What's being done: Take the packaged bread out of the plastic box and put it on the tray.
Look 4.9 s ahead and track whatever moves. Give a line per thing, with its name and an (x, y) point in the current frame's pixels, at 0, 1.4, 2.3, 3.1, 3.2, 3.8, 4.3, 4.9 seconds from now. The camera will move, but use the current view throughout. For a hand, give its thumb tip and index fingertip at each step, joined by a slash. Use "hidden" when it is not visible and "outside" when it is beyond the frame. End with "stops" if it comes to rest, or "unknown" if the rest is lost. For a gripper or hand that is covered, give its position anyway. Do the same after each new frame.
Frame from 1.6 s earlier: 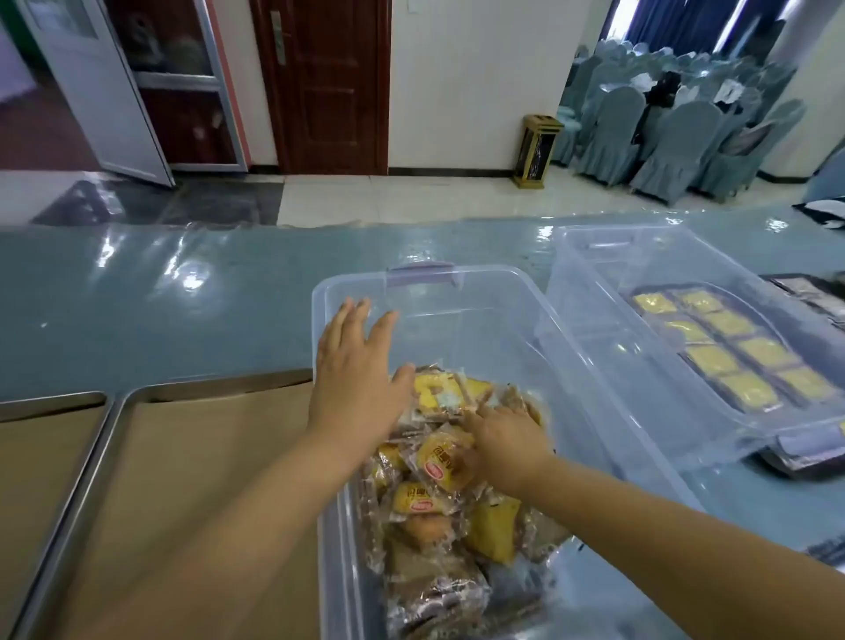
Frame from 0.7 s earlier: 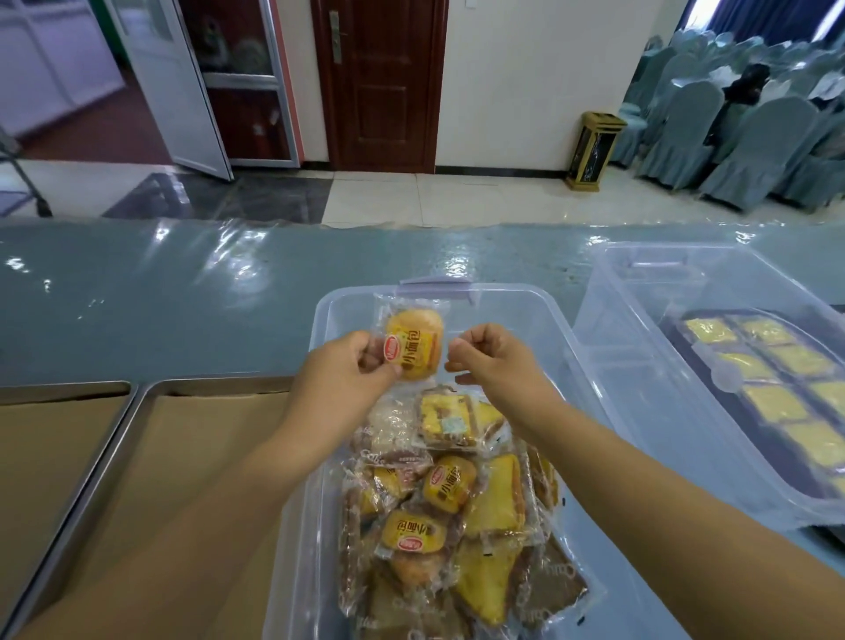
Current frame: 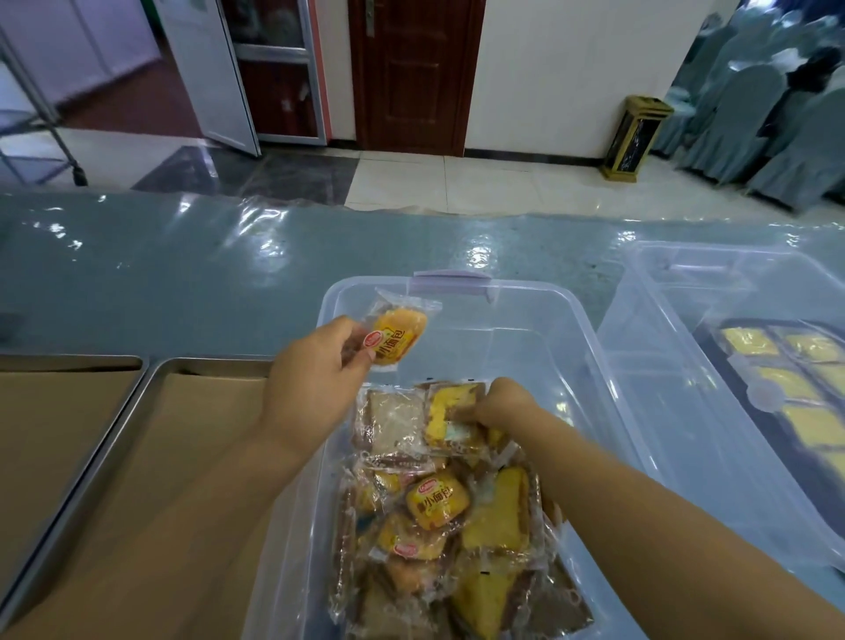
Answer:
small wrapped bun with yellow label: (397, 331) (333, 294) outside outside outside outside outside outside
bunch of wrapped yellow and brown toast: (453, 413) (388, 391) outside outside outside outside outside outside
left hand: (369, 349)/(369, 340) (309, 312)/(308, 313) outside outside outside outside outside outside
right hand: (447, 415)/(483, 410) (388, 402)/(404, 372) outside outside outside outside outside outside

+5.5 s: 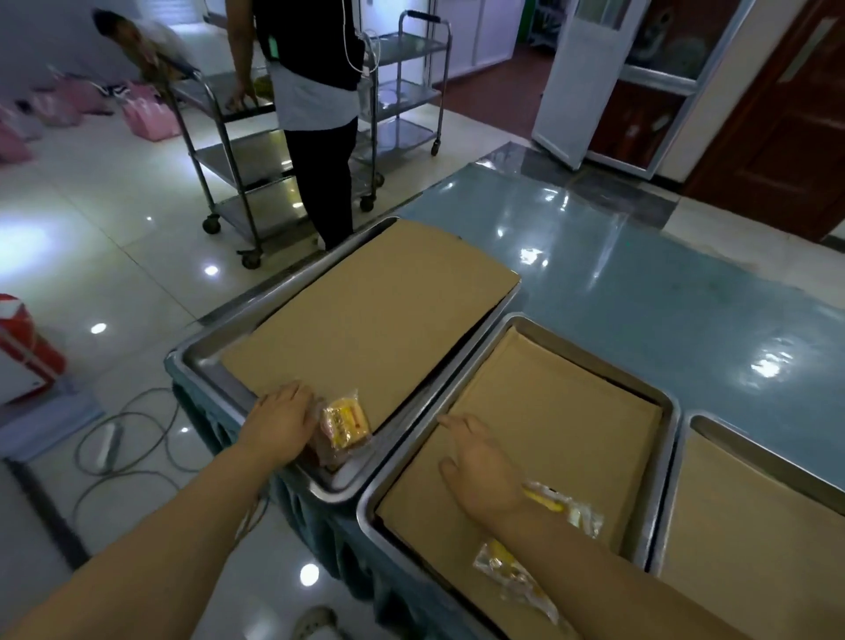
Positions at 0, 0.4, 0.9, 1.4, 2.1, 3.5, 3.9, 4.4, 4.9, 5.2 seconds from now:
brown paper tray liner: (376, 323) (366, 325) (361, 345) (378, 337) stops
left hand: (316, 408)/(312, 386) (302, 387)/(309, 352) (285, 393)/(300, 377) (419, 377)/(440, 364) outside outside outside outside outside unknown
right hand: (446, 454)/(437, 410) (361, 383)/(382, 355) (352, 394)/(376, 378) (445, 417)/(454, 386) outside outside outside outside unknown

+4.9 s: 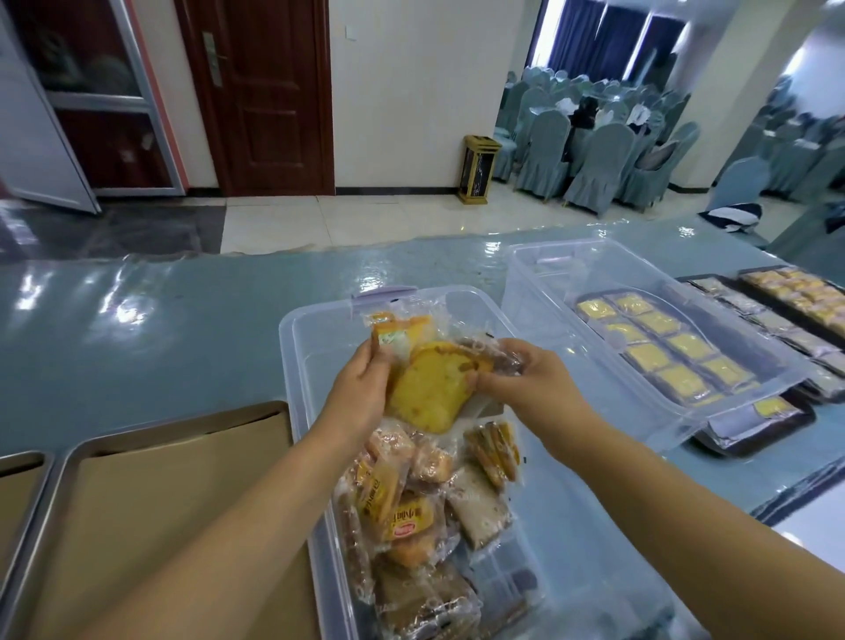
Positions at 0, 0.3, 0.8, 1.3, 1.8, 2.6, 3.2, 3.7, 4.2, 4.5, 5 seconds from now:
wrapped yellow toast slice: (400, 337) (392, 331) (340, 321) (341, 320) (282, 316) outside hidden hidden hidden outside outside
wrapped yellow toast slice: (433, 384) (421, 369) (380, 343) (380, 345) (333, 328) outside outside outside outside stops
bunch of wrapped yellow toast slices: (495, 451) (495, 451) (483, 454) (451, 423) (420, 393) (65, 546) outside outside outside stops
left hand: (388, 334)/(405, 335) (441, 375)/(415, 348) (388, 341)/(364, 341) (387, 343)/(361, 340) (344, 326)/(310, 324) outside outside outside (7, 606)/(16, 554) (213, 478)/(228, 452) (365, 420)/(375, 413)
right hand: (468, 383)/(471, 365) (446, 353)/(462, 324) (472, 416)/(483, 406) (466, 430)/(463, 415) (439, 358)/(440, 351) (15, 542)/(28, 494) outside outside outside/(0, 587) (367, 425)/(361, 403) (467, 486)/(454, 455)

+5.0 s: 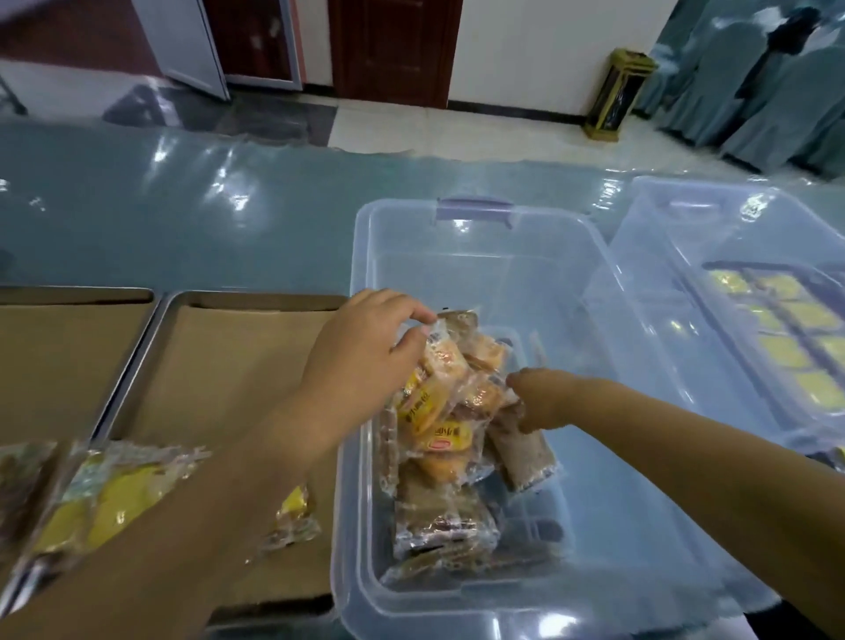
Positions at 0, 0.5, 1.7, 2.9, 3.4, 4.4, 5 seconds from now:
bunch of wrapped yellow and brown toast: (24, 491) (24, 491) (24, 491) (24, 491) (24, 491) hidden (44, 497)
wrapped brown toast slice: (523, 453) (529, 478) (435, 339) (438, 344) (395, 297) hidden hidden
wrapped brown toast slice with sachet: (442, 515) (442, 515) (441, 511) (457, 508) (429, 337) outside outside
left hand: (422, 321)/(434, 318) (434, 346)/(438, 335) (421, 328)/(415, 317) (429, 333)/(425, 321) (448, 356)/(395, 216) outside outside
right hand: (515, 425)/(509, 392) (525, 420)/(521, 410) (471, 495)/(452, 489) (468, 428)/(460, 424) (489, 233)/(475, 237) outside outside

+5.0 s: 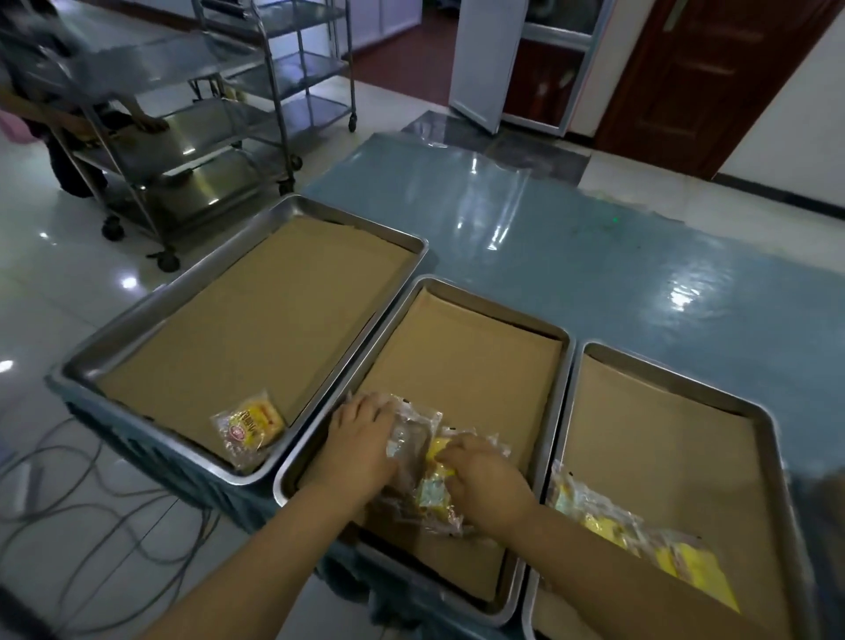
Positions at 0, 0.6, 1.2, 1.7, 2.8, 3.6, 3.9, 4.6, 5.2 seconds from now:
wrapped brown toast slice with sachet: (404, 449) (353, 425) stops
left hand: (400, 453)/(394, 393) outside outside outside outside outside outside outside outside
right hand: (448, 471)/(431, 450) outside outside outside outside outside outside outside outside

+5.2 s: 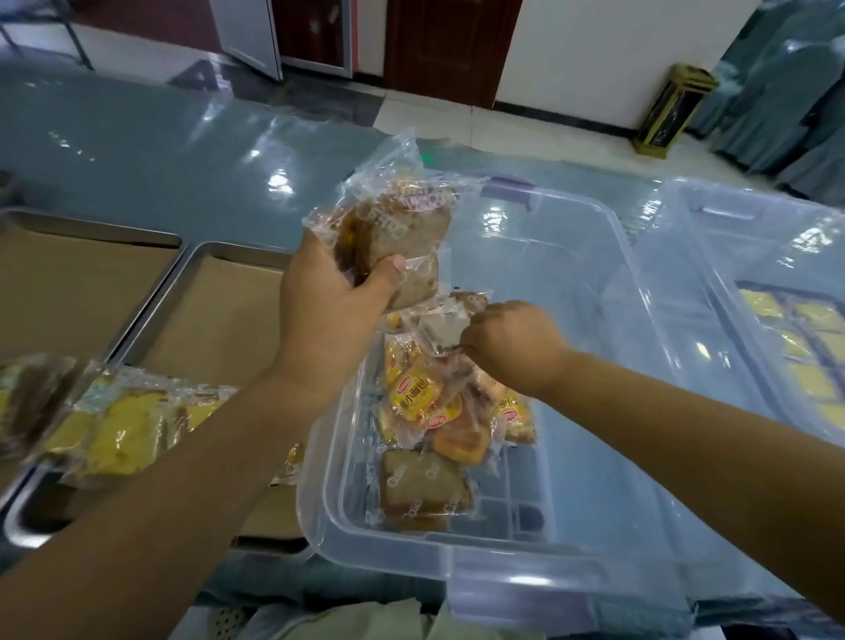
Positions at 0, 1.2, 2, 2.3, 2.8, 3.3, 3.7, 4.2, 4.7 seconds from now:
wrapped yellow and brown toast slice: (346, 238) (324, 223) (343, 211) (279, 185) outside outside outside outside outside
wrapped brown toast slice: (403, 240) (386, 218) (398, 222) (356, 198) outside outside outside outside outside
wrapped brown toast slice: (442, 327) (443, 314) (437, 317) (454, 291) (117, 115) outside outside outside outside
wrapped brown toast slice: (424, 484) (443, 356) (441, 337) (448, 300) (90, 119) outside outside outside outside
left hand: (398, 252)/(371, 234) (384, 238)/(372, 207) (390, 246)/(366, 231) (367, 229)/(335, 204) (44, 194)/outside outside outside outside (34, 166)/(56, 137)
right hand: (468, 337)/(467, 346) (480, 348)/(488, 353) (473, 356)/(435, 323) (463, 298)/(462, 284) (159, 151)/(172, 117) (6, 293)/(27, 262) outside outside (74, 182)/(70, 177)

